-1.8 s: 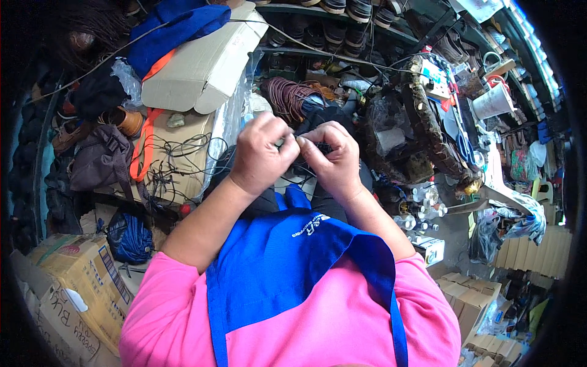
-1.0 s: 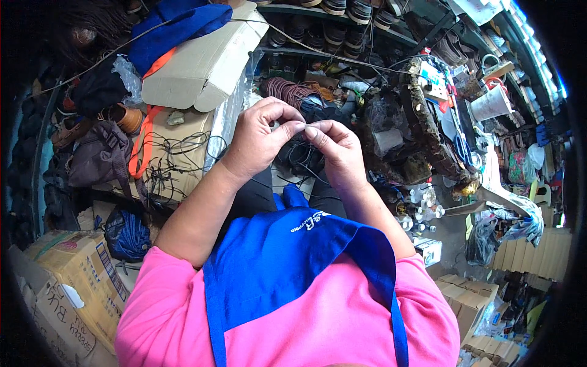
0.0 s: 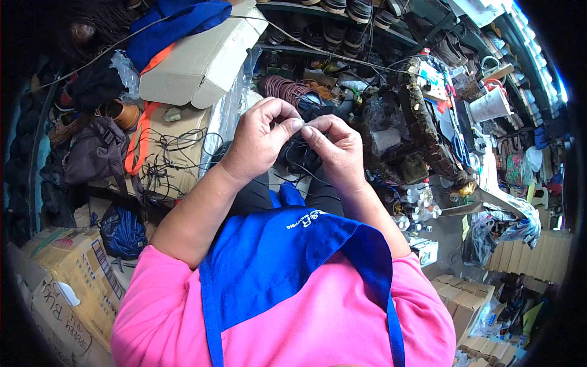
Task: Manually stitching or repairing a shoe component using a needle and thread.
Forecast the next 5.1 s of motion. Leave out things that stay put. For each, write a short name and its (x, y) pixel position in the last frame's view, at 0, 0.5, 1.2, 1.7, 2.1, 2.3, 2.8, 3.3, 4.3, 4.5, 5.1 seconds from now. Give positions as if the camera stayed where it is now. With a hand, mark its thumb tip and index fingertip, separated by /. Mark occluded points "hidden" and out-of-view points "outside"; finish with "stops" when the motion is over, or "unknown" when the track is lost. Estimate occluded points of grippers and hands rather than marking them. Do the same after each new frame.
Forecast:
left hand: (296, 121)/(295, 122) (294, 121)/(300, 122) (299, 138)/(301, 131) (297, 138)/(298, 131) (296, 137)/(297, 130) (296, 137)/(297, 130) (297, 139)/(297, 130) (296, 138)/(297, 130) (294, 141)/(297, 122) (290, 141)/(299, 129) (296, 138)/(301, 126)

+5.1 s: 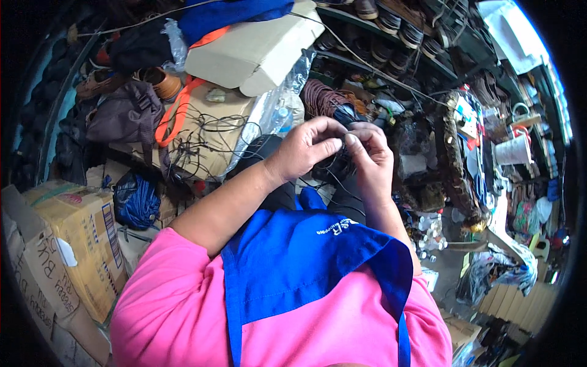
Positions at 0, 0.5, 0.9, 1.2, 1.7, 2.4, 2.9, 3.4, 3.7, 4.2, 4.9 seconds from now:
blue-handled scissors: (477, 174) (477, 174) (477, 174) (477, 174) (476, 176) (487, 179) (485, 167) (494, 164) (493, 165) (486, 166) (488, 166)
long black thread: (334, 176) (329, 176) (325, 170) (356, 195) (388, 209) (392, 208) stops
left hand: (340, 146)/(346, 136) (336, 145)/(341, 145) (331, 157)/(334, 155) (345, 175)/(345, 175) (404, 167)/(399, 164) (453, 190)/(448, 188) stops
right hand: (348, 138)/(349, 138) (343, 127)/(339, 131) (341, 129)/(335, 129) (401, 104)/(390, 105) (481, 175)/(486, 177) (477, 187)/(485, 185) (477, 174)/(487, 173) stops

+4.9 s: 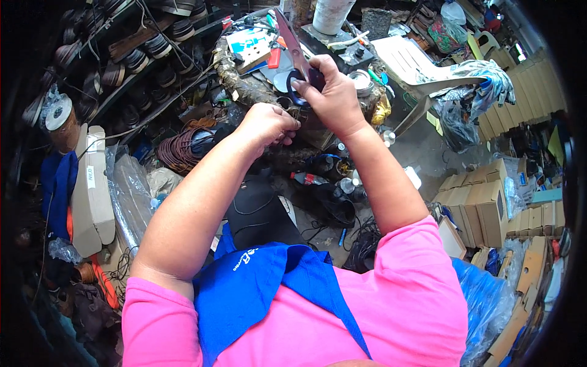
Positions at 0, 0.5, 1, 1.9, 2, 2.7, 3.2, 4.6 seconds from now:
blue-handled scissors: (300, 61) (312, 62) (290, 82) stops
long black thread: (257, 207) (252, 206) (223, 216) (192, 241) (191, 243) (189, 241) (189, 241) (196, 236)
left hand: (300, 124)/(296, 128) (285, 148)/(279, 151) (219, 157)/(221, 153) (156, 203)/(150, 189) (155, 204)/(150, 192) (154, 207)/(151, 207) (152, 199)/(153, 202) (177, 207)/(173, 188)
right hand: (298, 79)/(311, 65) (310, 72)/(320, 58) (274, 98)/(273, 82) (166, 198)/(167, 191) (167, 199)/(167, 192) (165, 214)/(167, 207) (161, 207)/(162, 198) (170, 202)/(173, 200)

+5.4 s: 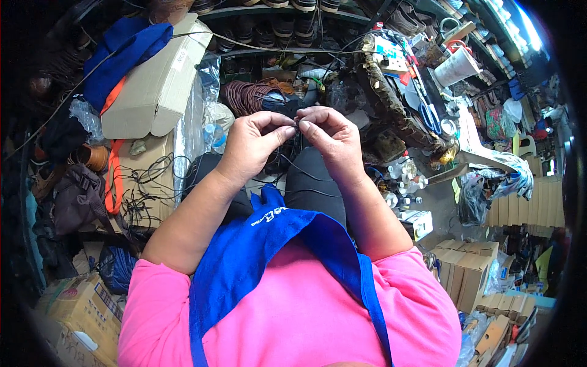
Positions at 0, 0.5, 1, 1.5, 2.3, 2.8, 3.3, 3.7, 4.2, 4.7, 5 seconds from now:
thin sewing needle: (298, 122) (292, 124) (287, 125) (286, 124) (287, 125) (286, 125) (287, 124) (289, 123) (288, 124) (288, 123) (291, 120)
left hand: (292, 131)/(295, 126) (284, 130)/(287, 124) (281, 132)/(283, 125) (280, 132)/(282, 125) (281, 133)/(282, 125) (280, 134)/(280, 125) (280, 133)/(280, 125) (281, 136)/(283, 124) (277, 129)/(284, 116) (283, 127)/(279, 127) (275, 108)/(278, 102)

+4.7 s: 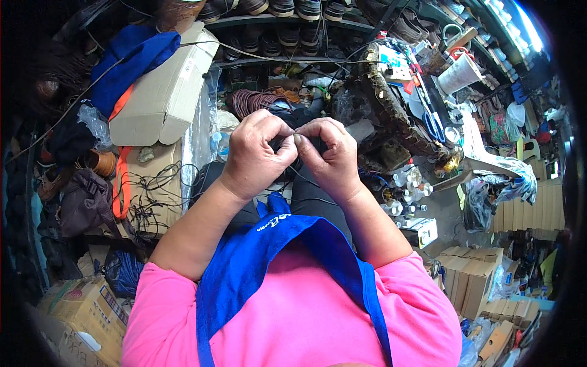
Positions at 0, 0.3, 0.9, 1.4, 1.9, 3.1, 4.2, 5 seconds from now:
thin sewing needle: (294, 134) (297, 131) (292, 131) (296, 132) (292, 132) (288, 134) (289, 133) (277, 128)
left hand: (289, 138)/(285, 138) (281, 119)/(285, 114) (288, 124)/(289, 125) (296, 149)/(297, 140) (285, 142)/(289, 135) unknown
right hand: (299, 140)/(304, 138) (300, 138)/(304, 138) (297, 138)/(297, 136) (300, 136)/(302, 132) (297, 138)/(300, 137) (293, 139)/(299, 137) (294, 137)/(298, 135) (282, 129)/(281, 127)

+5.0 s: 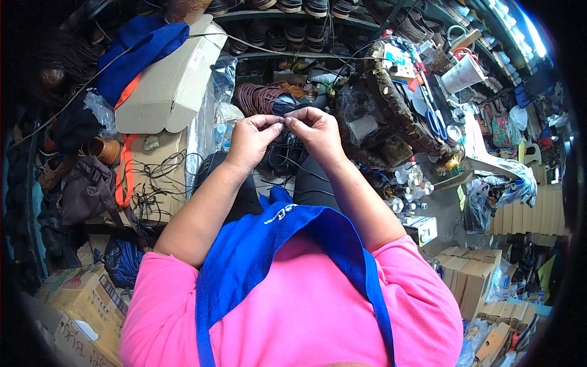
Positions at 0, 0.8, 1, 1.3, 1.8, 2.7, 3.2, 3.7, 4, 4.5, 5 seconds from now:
long black thread: (299, 166) (299, 166) (298, 166) (298, 166) (298, 166) (298, 166) (267, 167) (292, 190) (269, 170) (244, 169) (253, 179)
left hand: (281, 126)/(284, 121) (280, 126)/(283, 121) (279, 126)/(281, 120) (279, 126)/(281, 121) (277, 126)/(278, 121) (278, 128)/(279, 121) (249, 94)/(252, 87) (30, 132)/(31, 122) (118, 111)/(120, 101) (140, 172)/(143, 167) (143, 160)/(146, 154)

